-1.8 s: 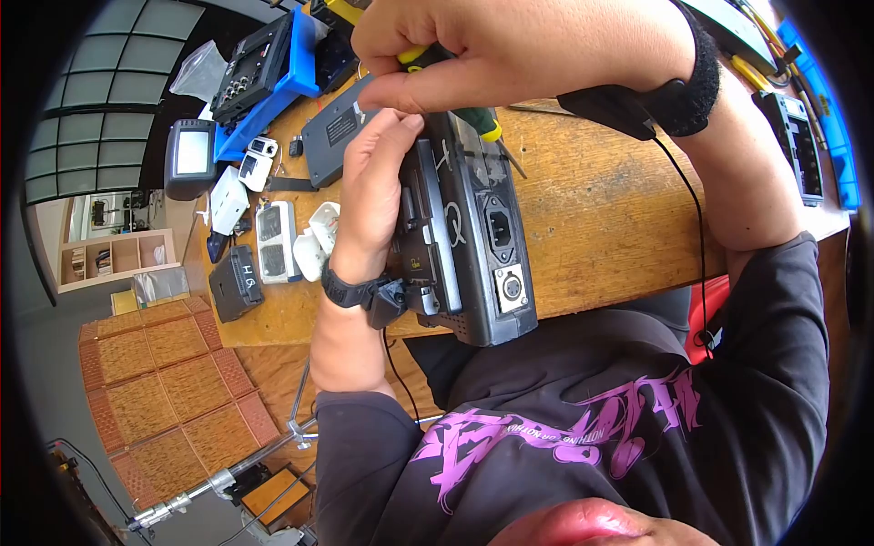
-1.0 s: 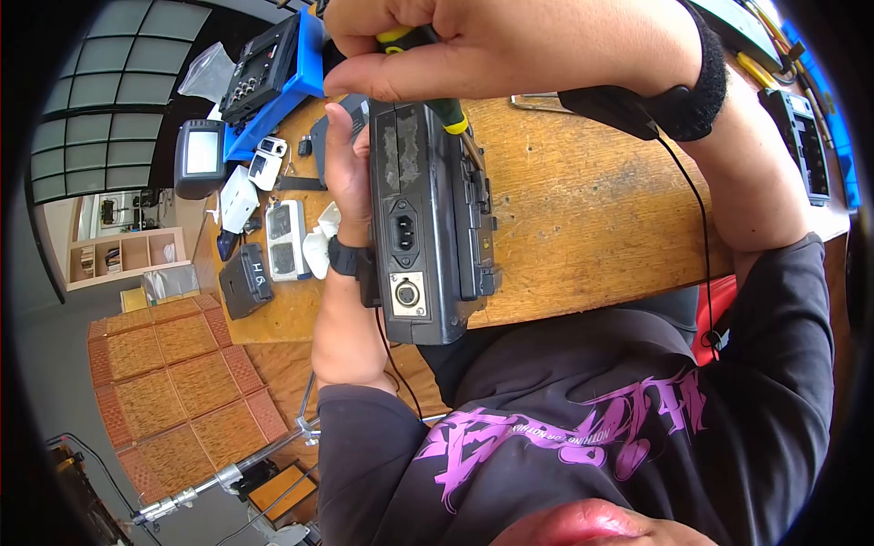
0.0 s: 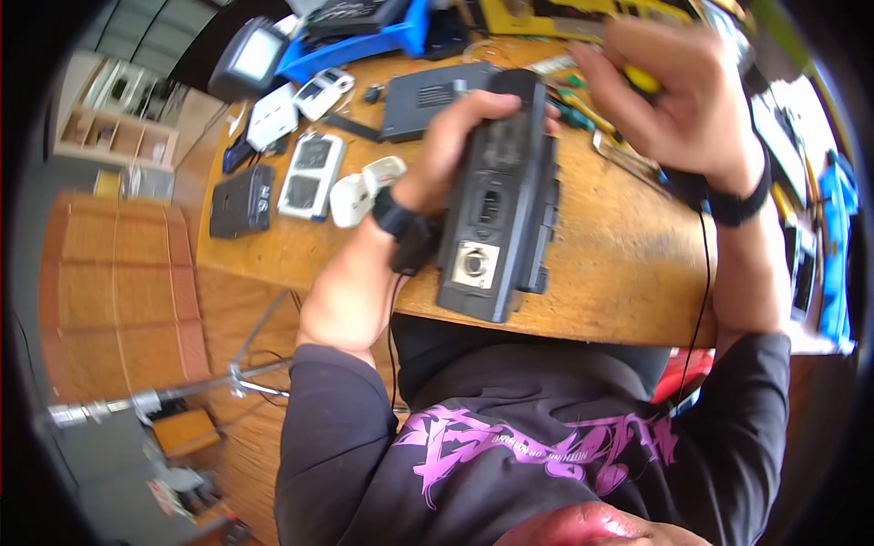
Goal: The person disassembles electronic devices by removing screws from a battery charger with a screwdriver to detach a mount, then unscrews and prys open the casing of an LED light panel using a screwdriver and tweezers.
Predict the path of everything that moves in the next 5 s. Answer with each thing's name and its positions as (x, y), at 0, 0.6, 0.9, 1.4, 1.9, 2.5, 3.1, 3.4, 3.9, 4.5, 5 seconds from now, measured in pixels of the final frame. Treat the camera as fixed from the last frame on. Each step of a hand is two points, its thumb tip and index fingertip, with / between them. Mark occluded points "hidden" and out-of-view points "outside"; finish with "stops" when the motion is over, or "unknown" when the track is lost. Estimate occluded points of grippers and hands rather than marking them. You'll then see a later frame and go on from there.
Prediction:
black battery charger with handle: (498, 198) (496, 206) (506, 205) (510, 202) (539, 198) (555, 200) (584, 210) (595, 215) (584, 221) (587, 215) (553, 210)
green and yellow screwdriver: (639, 82) (599, 121) (620, 147) (627, 170) (676, 138) (657, 157) (644, 143) (648, 137) (639, 144) (678, 180) (676, 269)
left hand: (510, 93)/(554, 110) (487, 97)/(513, 125) (497, 99)/(527, 126) (503, 90)/(555, 116) (521, 94)/(571, 130) (542, 109)/(567, 113) (572, 159)/(571, 122) (580, 165)/(577, 126) (578, 168)/(572, 130) (550, 112)/(532, 88) (509, 156)/(541, 118)
right hand: (591, 65)/(612, 68) (587, 63)/(610, 86) (627, 105)/(641, 123) (618, 177)/(637, 153) (686, 95)/(660, 117) (671, 135)/(622, 133) (666, 166)/(611, 122) (604, 177)/(618, 132) (593, 189)/(622, 145) (636, 202)/(642, 182) (583, 309)/(654, 190)

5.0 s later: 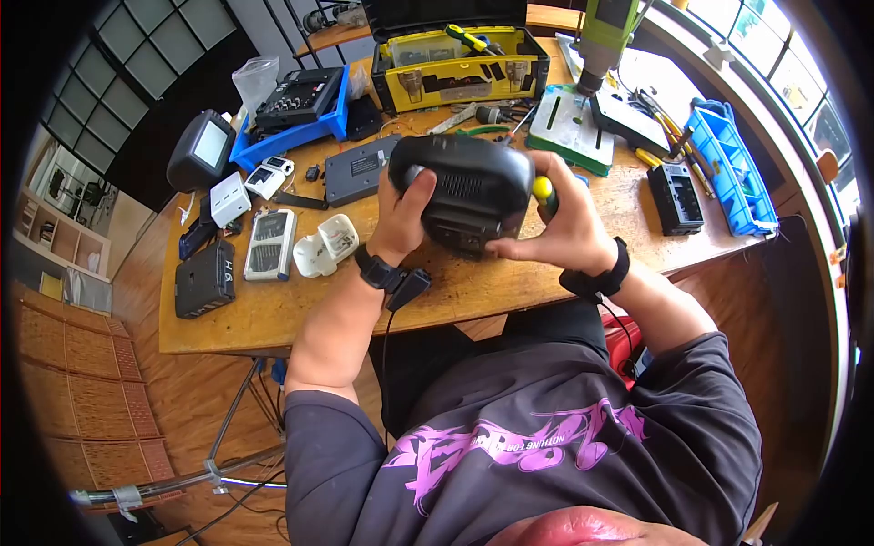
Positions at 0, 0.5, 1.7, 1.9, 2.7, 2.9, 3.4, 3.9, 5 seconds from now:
black battery charger with handle: (462, 191) (429, 212) (433, 205) (439, 202) (462, 177) (458, 179) (456, 177) (460, 179) (459, 191)
green and yellow screwdriver: (545, 195) (536, 225) (496, 168) (507, 161) (515, 145) (513, 150) (504, 147) (509, 148) (530, 251)
left hand: (431, 164)/(443, 147) (421, 149)/(460, 153) (416, 141)/(424, 142) (409, 141)/(418, 142) (463, 170)/(449, 123) (459, 166)/(450, 125) (441, 165)/(446, 140) (433, 168)/(437, 144) (449, 155)/(457, 155)
right hand: (501, 245)/(514, 160) (500, 252)/(500, 199) (474, 203)/(462, 167) (481, 195)/(465, 166) (487, 151)/(481, 150) (485, 160)/(486, 151) (487, 161)/(486, 159) (484, 157)/(493, 163) (529, 262)/(513, 250)

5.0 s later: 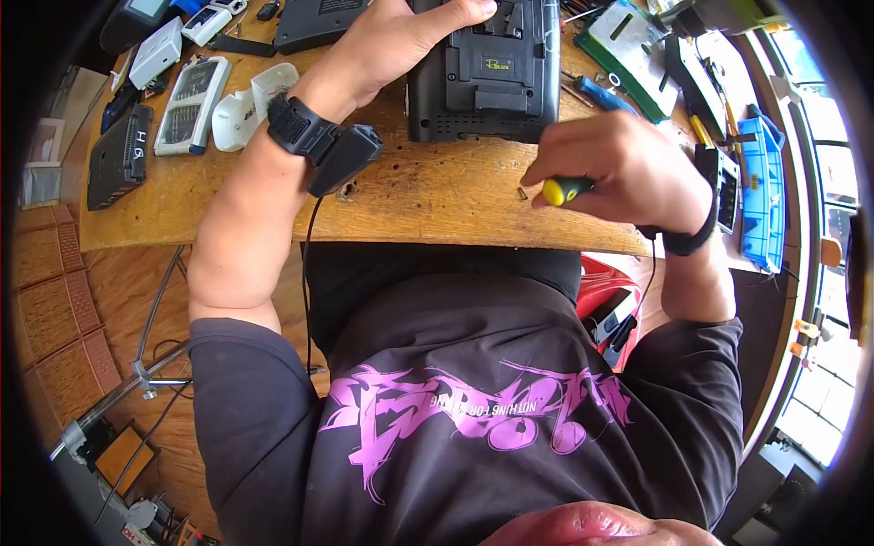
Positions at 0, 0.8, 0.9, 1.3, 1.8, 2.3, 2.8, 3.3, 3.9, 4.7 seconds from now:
black battery charger with handle: (485, 61) (482, 46) (483, 47) (502, 95) (506, 102) (515, 77) (521, 64) (519, 72) (516, 81) (512, 80)
green and yellow screwdriver: (567, 190) (550, 217) (582, 197) (630, 37) (609, 71) (609, 78) (596, 94) (583, 98) (579, 92) (589, 91)
left hand: (493, 2)/(498, 10) (485, 10)/(476, 21) (486, 12)/(477, 22) (534, 60)/(515, 56) (513, 61)/(447, 24) (492, 50)/(432, 16) (524, 81)/(515, 29) (513, 80)/(518, 29) stops
right hand: (558, 204)/(543, 178) (568, 212)/(544, 198) (571, 189)/(558, 174) (588, 32)/(591, 16) (577, 62)/(577, 53) (588, 69)/(578, 43) (573, 82)/(561, 54) (578, 92)/(562, 56) (573, 81)/(556, 53) (584, 85)/(557, 51)

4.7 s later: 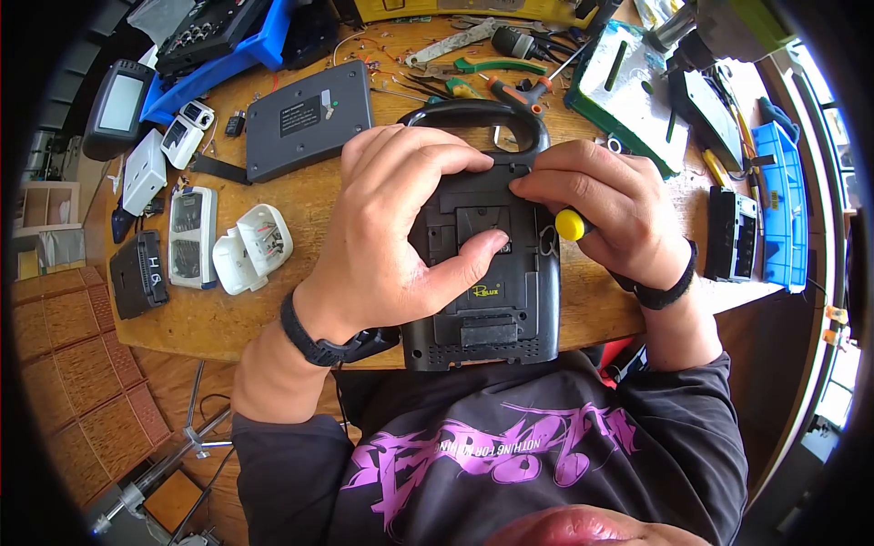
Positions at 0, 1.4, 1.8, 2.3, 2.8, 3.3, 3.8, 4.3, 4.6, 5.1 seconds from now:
black battery charger with handle: (481, 239) (497, 215) (482, 230) (488, 257) (476, 255) (474, 250) (472, 250) (496, 270) (501, 265) (501, 263)
green and yellow screwdriver: (574, 224) (575, 238) (579, 237) (720, 189) (641, 75) (616, 133) (595, 127) (618, 166) (685, 206) (643, 165)
left hand: (477, 234)/(481, 167) (489, 233)/(487, 161) (483, 231)/(482, 162) (488, 233)/(487, 178) (478, 233)/(478, 172) (471, 235)/(479, 173) (471, 237)/(478, 176) (528, 189)/(524, 144) (540, 196)/(534, 173) (528, 188)/(540, 171)
right hand: (570, 206)/(531, 184) (572, 216)/(536, 179) (580, 217)/(522, 179) (663, 146)/(644, 129) (594, 83)/(621, 57) (403, 166)/(435, 136) (343, 187)/(415, 165) (337, 209)/(512, 198) (683, 205)/(657, 139) (770, 124)/(720, 107)

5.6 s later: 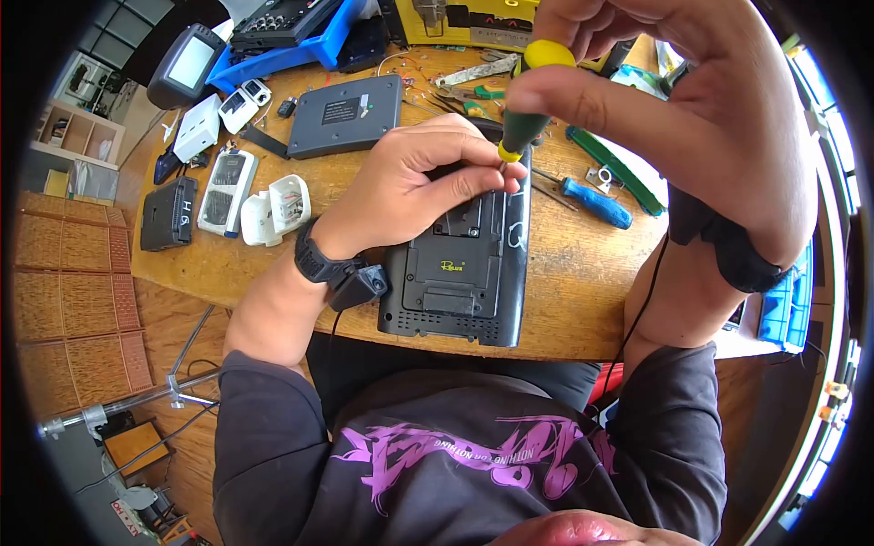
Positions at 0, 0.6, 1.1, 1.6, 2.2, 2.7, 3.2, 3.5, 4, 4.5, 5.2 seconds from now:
green and yellow screwdriver: (524, 117) (521, 113) (506, 115) (503, 119) (508, 123) (507, 124) (506, 121) (504, 115) (500, 122) (490, 136) (497, 134)
small black screw: hidden hidden hidden hidden hidden hidden hidden hidden hidden (352, 192) (369, 195)
left hand: (497, 180)/(510, 173) (496, 174)/(506, 167) (490, 177)/(507, 173) (493, 181)/(503, 178) (494, 178)/(503, 179) (493, 177)/(499, 178) (492, 182)/(506, 180) (490, 176)/(505, 177) (491, 184)/(506, 173) (356, 149)/(354, 143) (357, 200)/(364, 194)
right hand: (583, 63)/(603, 77) (616, 67)/(626, 72) (558, 103)/(578, 91) (568, 111)/(579, 92) (547, 108)/(558, 86) (544, 116)/(548, 87) (571, 111)/(570, 80) (569, 108)/(565, 76) (564, 109)/(553, 69) (549, 121)/(522, 61) (556, 118)/(527, 62)

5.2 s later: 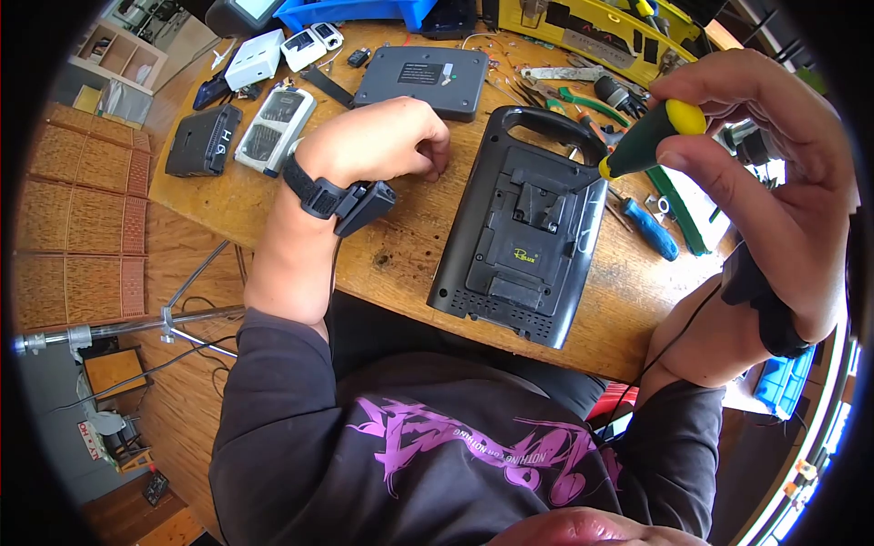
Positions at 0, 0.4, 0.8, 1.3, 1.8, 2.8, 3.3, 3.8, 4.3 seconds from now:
green and yellow screwdriver: (638, 146) (638, 143) (640, 142) (637, 140) (634, 138) (642, 120) (567, 120) (550, 128) (552, 133)
small black screw: (456, 163) (478, 169) (505, 178) (510, 191) (509, 194) (503, 198) stops
left hand: (424, 166)/(432, 162) (441, 153)/(442, 151) (489, 167)/(503, 162) (492, 184)/(536, 157) (490, 188)/(539, 154) (493, 194)/(525, 157) (492, 188)/(517, 157) (492, 184)/(512, 152) (491, 180)/(514, 150)
right hand: (691, 152)/(684, 95) (692, 156)/(689, 99) (695, 150)/(697, 111) (707, 157)/(709, 122) (708, 161)/(709, 126) (520, 107)/(518, 60) (519, 94)/(516, 53) (481, 100)/(482, 55) (467, 108)/(469, 64)

